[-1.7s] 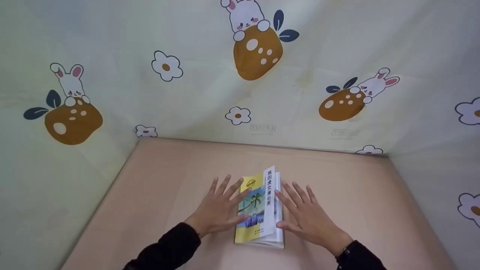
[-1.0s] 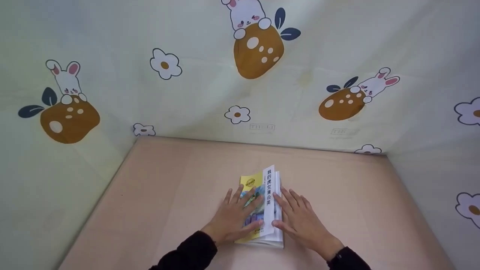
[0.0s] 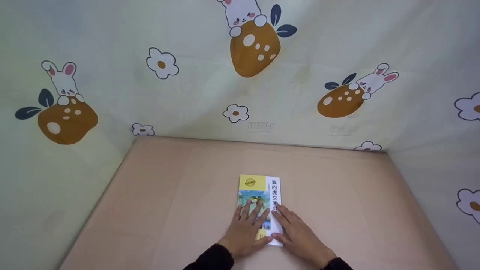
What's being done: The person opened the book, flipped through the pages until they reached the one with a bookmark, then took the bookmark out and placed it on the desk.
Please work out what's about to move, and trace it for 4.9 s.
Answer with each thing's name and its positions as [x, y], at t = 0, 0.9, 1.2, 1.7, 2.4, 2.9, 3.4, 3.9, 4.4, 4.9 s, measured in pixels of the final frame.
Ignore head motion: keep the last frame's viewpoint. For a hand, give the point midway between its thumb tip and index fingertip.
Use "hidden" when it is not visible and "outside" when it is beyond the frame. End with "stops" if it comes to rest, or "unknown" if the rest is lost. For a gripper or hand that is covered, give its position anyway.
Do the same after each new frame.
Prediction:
paperback book with yellow and white cover: [259, 209] [261, 213] [263, 218] [262, 218] [262, 218] [262, 218] [263, 218] [262, 218] [263, 217] [251, 216]
right hand: [269, 225] [273, 234] [274, 240] [274, 242] [274, 234] [278, 225] [283, 224] [281, 218] [279, 221] [274, 229]

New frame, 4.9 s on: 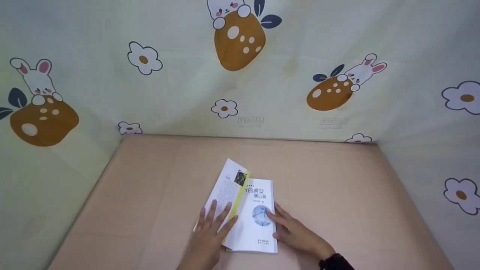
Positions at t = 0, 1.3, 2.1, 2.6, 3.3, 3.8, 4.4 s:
left hand: [223, 230] [256, 231] [251, 238] [245, 238] [226, 223] [214, 235] [208, 225]

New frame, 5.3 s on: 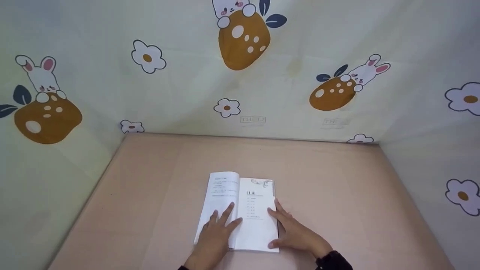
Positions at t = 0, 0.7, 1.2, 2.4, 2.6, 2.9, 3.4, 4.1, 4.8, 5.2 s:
left hand: [231, 232] [241, 232] [244, 228] [245, 237] [245, 236] [243, 234] [233, 226] [211, 229] [218, 224] [225, 221]
right hand: [265, 228] [265, 229] [266, 229] [266, 220] [268, 217] [268, 219] [264, 228] stops

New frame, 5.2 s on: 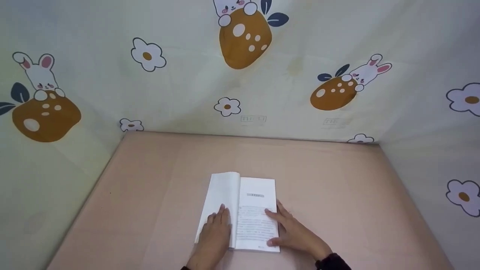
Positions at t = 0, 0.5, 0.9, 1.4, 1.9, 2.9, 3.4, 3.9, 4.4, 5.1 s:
left hand: [225, 221] [238, 228] [244, 227] [248, 230] [249, 231] [242, 226] [223, 219] [214, 215] [214, 224] [215, 220]

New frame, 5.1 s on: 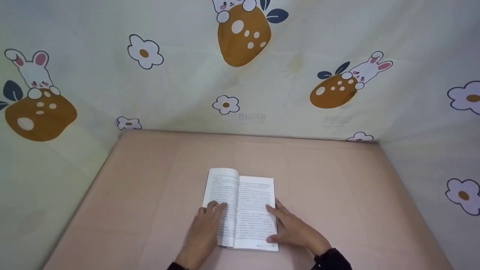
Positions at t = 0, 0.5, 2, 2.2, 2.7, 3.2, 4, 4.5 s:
left hand: [214, 219] [238, 227] [254, 237] [251, 232] [241, 225] [215, 227] [201, 220] [225, 225]

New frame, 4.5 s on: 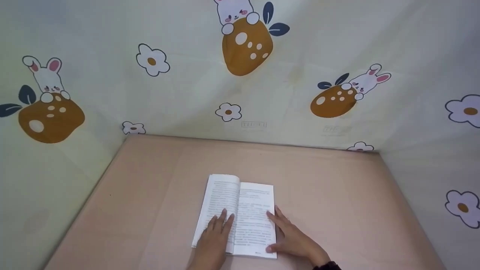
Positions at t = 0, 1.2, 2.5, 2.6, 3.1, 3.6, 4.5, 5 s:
left hand: [224, 231] [237, 229] [238, 234] [237, 233] [234, 227] [229, 226] [210, 237] [213, 226]
right hand: [264, 231] [264, 233] [261, 232] [261, 230] [265, 224] [260, 241] stops

